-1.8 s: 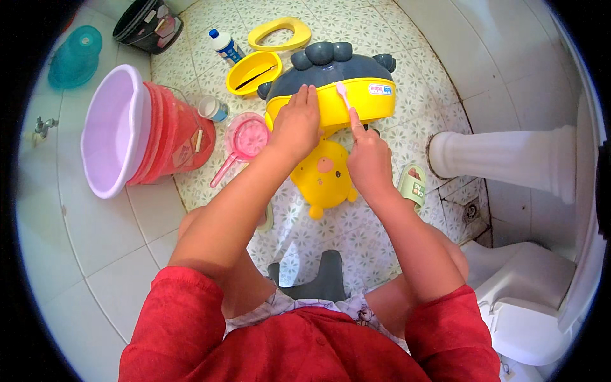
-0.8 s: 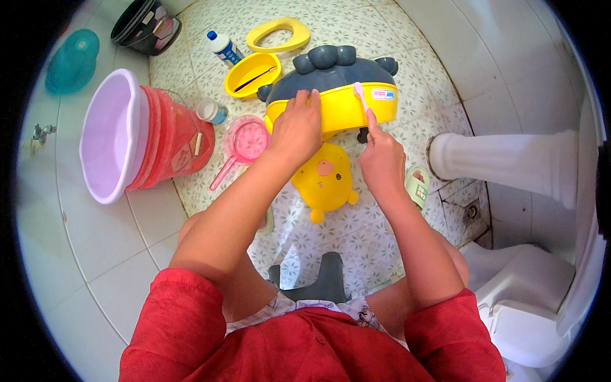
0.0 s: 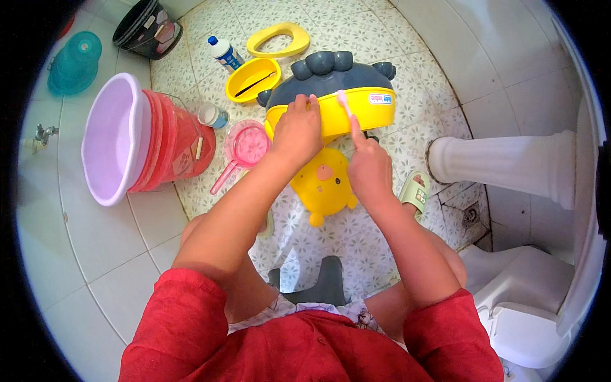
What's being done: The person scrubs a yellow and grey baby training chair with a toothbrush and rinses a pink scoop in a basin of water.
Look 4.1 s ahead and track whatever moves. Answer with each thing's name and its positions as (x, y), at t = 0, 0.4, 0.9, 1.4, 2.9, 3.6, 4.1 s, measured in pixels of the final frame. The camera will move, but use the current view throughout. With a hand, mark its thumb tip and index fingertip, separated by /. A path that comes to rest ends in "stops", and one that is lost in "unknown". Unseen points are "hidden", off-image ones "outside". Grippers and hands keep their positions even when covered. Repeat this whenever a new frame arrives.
pink toothbrush: (348, 110) (358, 103) (366, 104) (362, 106) (338, 110) (361, 103) (365, 109)
left hand: (312, 131)/(313, 95) (315, 127)/(322, 94) (312, 124)/(319, 96) (314, 123)/(322, 95) (313, 121)/(323, 95) (313, 124)/(323, 95) (305, 119)/(316, 94)
right hand: (362, 147)/(358, 114) (352, 153)/(362, 105) (354, 157)/(367, 108) (355, 156)/(364, 110) (353, 153)/(347, 111) (360, 144)/(360, 103) (369, 138)/(367, 106)

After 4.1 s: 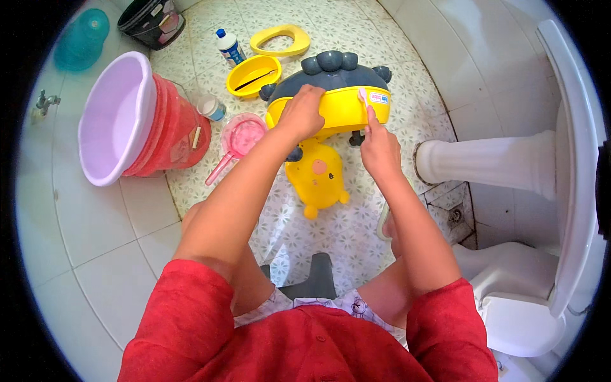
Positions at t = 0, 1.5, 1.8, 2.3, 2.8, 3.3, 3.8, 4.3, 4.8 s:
pink toothbrush: (368, 106) (342, 110) (369, 104) (365, 105) (363, 106) (369, 107) (359, 111) (346, 116) (357, 112)
left hand: (312, 111)/(323, 90) (315, 116)/(325, 92) (315, 117)/(326, 92) (314, 114)/(325, 93) (314, 114)/(327, 93) (314, 113)/(326, 92) (316, 113)/(325, 91) (316, 126)/(326, 91) (315, 124)/(322, 92)
right hand: (369, 132)/(369, 104) (351, 148)/(348, 113) (371, 134)/(368, 107) (368, 139)/(365, 108) (364, 144)/(362, 110) (370, 145)/(366, 109) (363, 148)/(358, 114) (356, 154)/(349, 119) (365, 147)/(359, 113)

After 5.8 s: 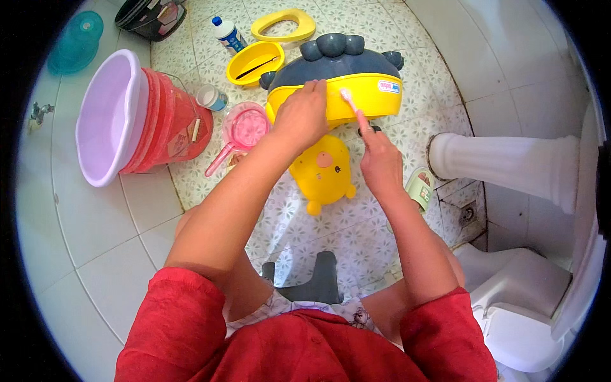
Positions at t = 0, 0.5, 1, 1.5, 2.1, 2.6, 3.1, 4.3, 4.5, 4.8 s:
pink toothbrush: (355, 109) (352, 112) (353, 110) (351, 114) (366, 106) (355, 112) (351, 117) (369, 112) (345, 128) (369, 111)
right hand: (372, 143)/(360, 111) (370, 144)/(358, 112) (372, 145)/(359, 110) (371, 149)/(356, 115) (378, 144)/(366, 108) (374, 149)/(359, 115) (372, 152)/(356, 118) (379, 149)/(370, 114) (369, 158)/(353, 125) (377, 152)/(368, 114)

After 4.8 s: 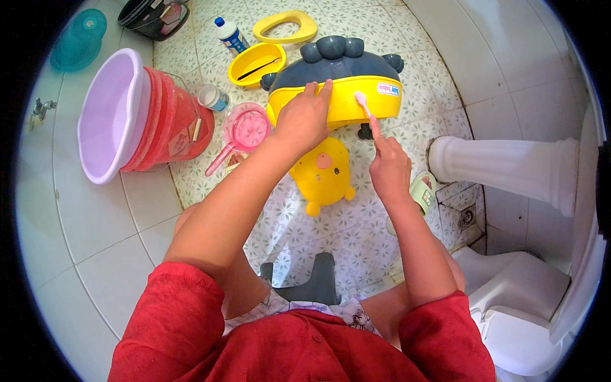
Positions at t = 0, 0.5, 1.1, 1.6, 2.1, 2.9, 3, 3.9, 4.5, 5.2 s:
pink toothbrush: (368, 114) (368, 117) (357, 125) (365, 123) (372, 119) (368, 123) (368, 124) (352, 132) (357, 131) (350, 130)
right hand: (377, 154)/(368, 116) (378, 156)/(367, 120) (378, 159)/(364, 125) (379, 157)/(365, 125) (385, 151)/(372, 121) (390, 154)/(371, 124) (388, 154)/(369, 125) (378, 158)/(355, 131) (383, 156)/(362, 129) (374, 155)/(354, 128)

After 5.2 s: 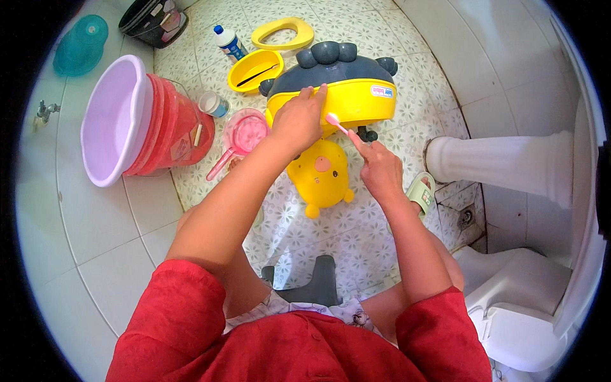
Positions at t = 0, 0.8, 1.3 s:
pink toothbrush: (347, 132) (363, 129) (353, 132)
right hand: (370, 155)/(350, 130) (375, 148)/(369, 128) (356, 151)/(355, 148)

